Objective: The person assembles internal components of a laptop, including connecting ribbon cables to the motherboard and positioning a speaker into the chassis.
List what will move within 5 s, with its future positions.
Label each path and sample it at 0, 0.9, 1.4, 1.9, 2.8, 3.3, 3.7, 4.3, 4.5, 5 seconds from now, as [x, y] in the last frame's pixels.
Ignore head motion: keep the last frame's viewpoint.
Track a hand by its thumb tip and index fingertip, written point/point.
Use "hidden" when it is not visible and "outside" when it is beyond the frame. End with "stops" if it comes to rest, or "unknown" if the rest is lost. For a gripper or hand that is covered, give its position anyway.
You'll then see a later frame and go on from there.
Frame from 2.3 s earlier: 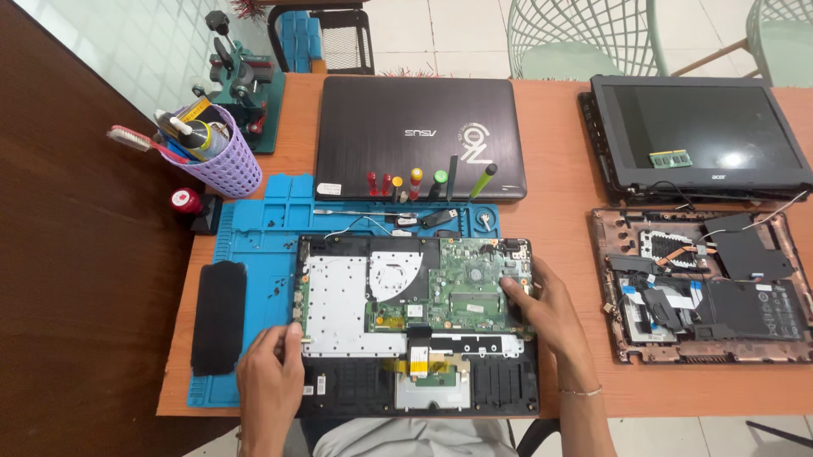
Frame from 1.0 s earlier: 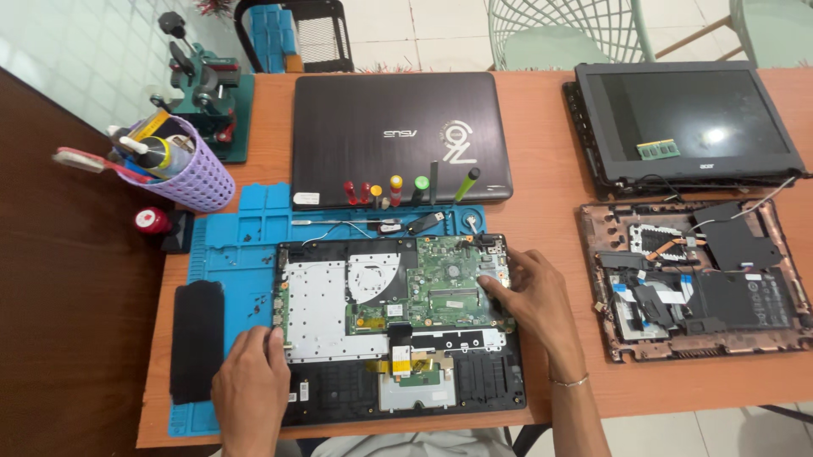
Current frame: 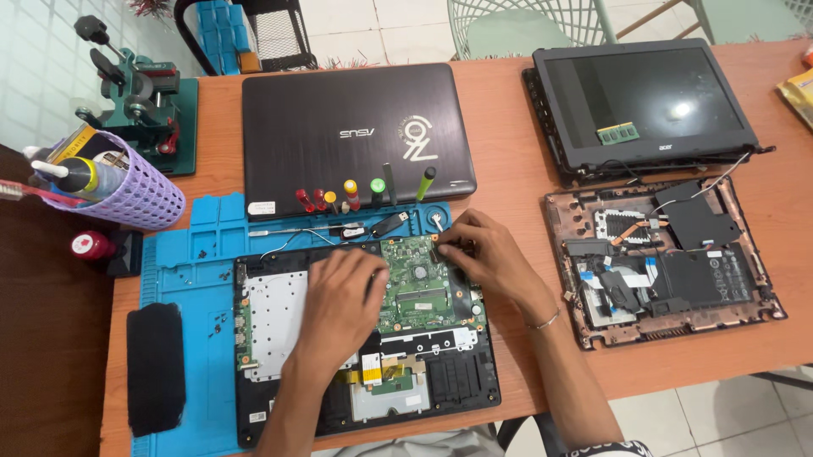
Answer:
left hand: [383, 274]/[380, 272] [414, 256]/[424, 237] [411, 258]/[427, 243] [415, 250]/[424, 241] [415, 248]/[423, 238] [413, 253]/[429, 242] [413, 252]/[428, 240] [413, 253]/[428, 242] [411, 253]/[427, 243] [415, 241]/[424, 228]
right hand: [442, 252]/[440, 241] [460, 255]/[446, 238] [458, 253]/[446, 237] [451, 253]/[450, 241] [449, 251]/[452, 241] [447, 249]/[452, 240] [447, 249]/[450, 241] [446, 251]/[451, 243] stops

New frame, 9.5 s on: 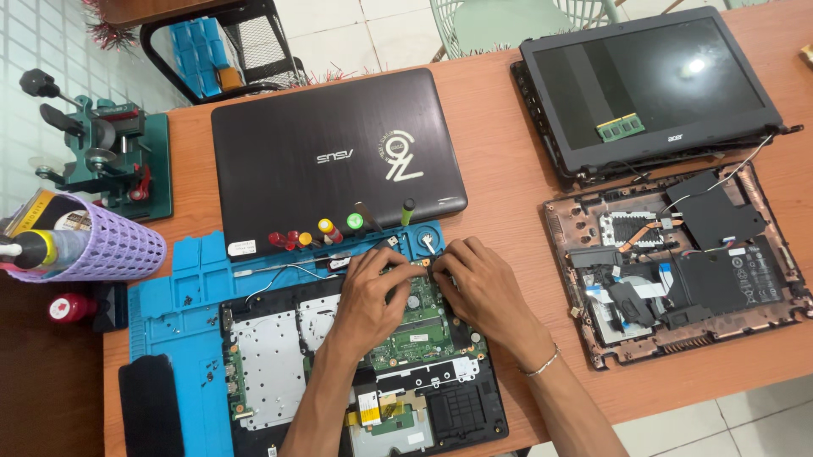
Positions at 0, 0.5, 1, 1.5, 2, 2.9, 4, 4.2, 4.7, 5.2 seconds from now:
small black cable connector: [431, 267] [431, 266] [432, 267] [444, 266] [445, 266] [441, 265] [447, 262] stops
left hand: [407, 280]/[421, 271] [406, 285]/[423, 271] [403, 287]/[423, 272] [396, 292]/[421, 277] [367, 300]/[384, 284] [399, 294]/[417, 264] [419, 295]/[435, 270] [419, 294]/[436, 270] [436, 283]/[437, 271] [439, 283]/[440, 274]
right hand: [437, 277]/[441, 270] [437, 277]/[442, 270] [438, 279]/[442, 272] [457, 276]/[448, 264] [454, 278]/[449, 268] [461, 282]/[453, 267] [472, 285]/[453, 274] [470, 286]/[454, 277] [477, 284]/[459, 272] [478, 285]/[457, 274]

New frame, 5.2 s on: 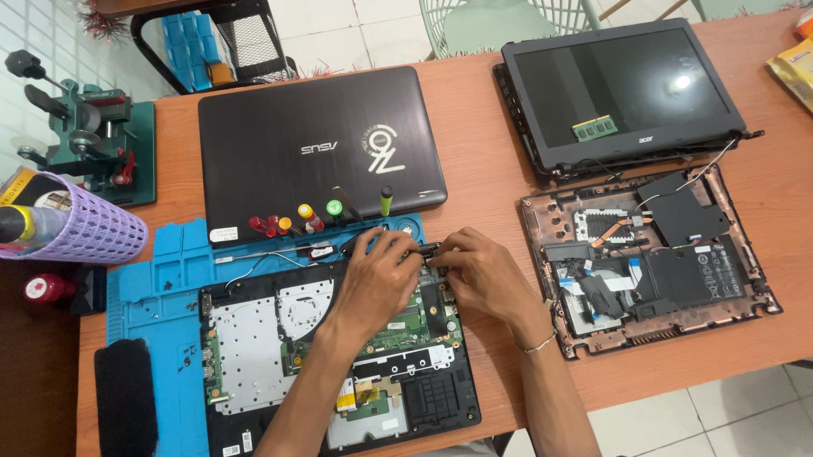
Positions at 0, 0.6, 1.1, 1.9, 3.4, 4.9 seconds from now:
left hand: [417, 271]/[417, 263] [402, 279]/[415, 259] [403, 284]/[415, 267] [415, 271]/[414, 257] [423, 287]/[418, 269] [418, 264]/[416, 256]
right hand: [455, 274]/[434, 263] [453, 277]/[435, 270] [456, 269]/[442, 262] [454, 272]/[436, 262] [468, 265]/[457, 261] [464, 258]/[453, 267]

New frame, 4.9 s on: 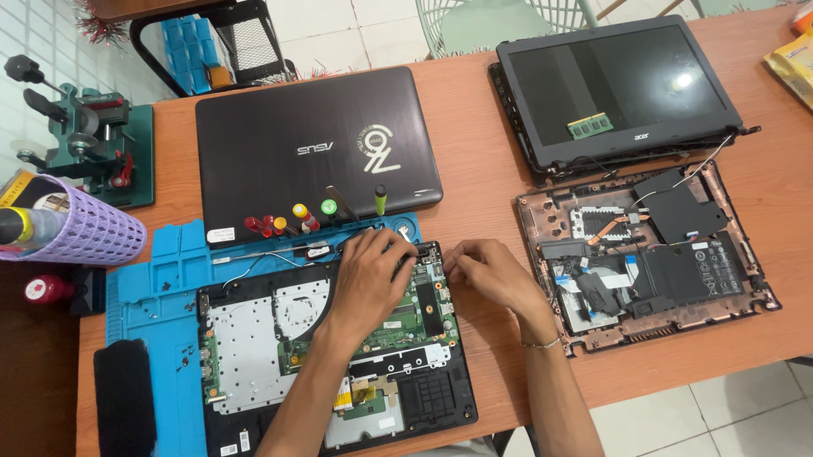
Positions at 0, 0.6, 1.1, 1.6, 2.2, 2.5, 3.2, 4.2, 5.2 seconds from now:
left hand: [412, 264]/[410, 256] [415, 264]/[415, 259] [401, 274]/[414, 265] [399, 280]/[411, 268] [397, 290]/[410, 267] [403, 294]/[412, 265] [395, 299]/[409, 266] [397, 289]/[406, 258] [398, 286]/[406, 257]

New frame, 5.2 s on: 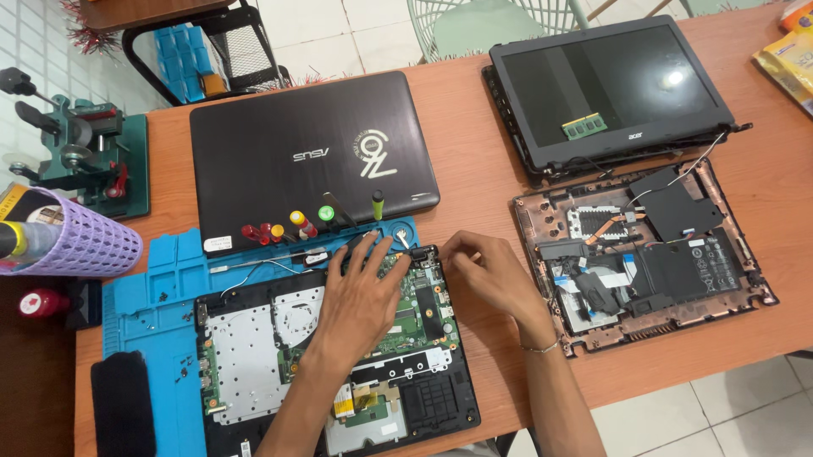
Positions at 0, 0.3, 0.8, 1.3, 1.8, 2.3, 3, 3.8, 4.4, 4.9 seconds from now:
thin white wire: [255, 267] [255, 267] [255, 267] [255, 267] [255, 267] [255, 267] [255, 267] [231, 289] stops
left hand: [396, 289]/[403, 259] [388, 286]/[397, 256] [378, 292]/[386, 263] [374, 295]/[391, 265] [373, 298]/[384, 264] [344, 315]/[340, 310] [253, 339]/[252, 343] [198, 301]/[208, 290] [201, 302]/[209, 292] [209, 304]/[211, 293]
right hand: [458, 255]/[444, 257] [447, 259]/[437, 255] [420, 277]/[412, 262] [421, 282]/[407, 262] [418, 278]/[409, 263] [406, 283]/[415, 276] [366, 307]/[374, 299] [272, 296]/[244, 271] [248, 291]/[251, 281] [257, 296]/[256, 289]

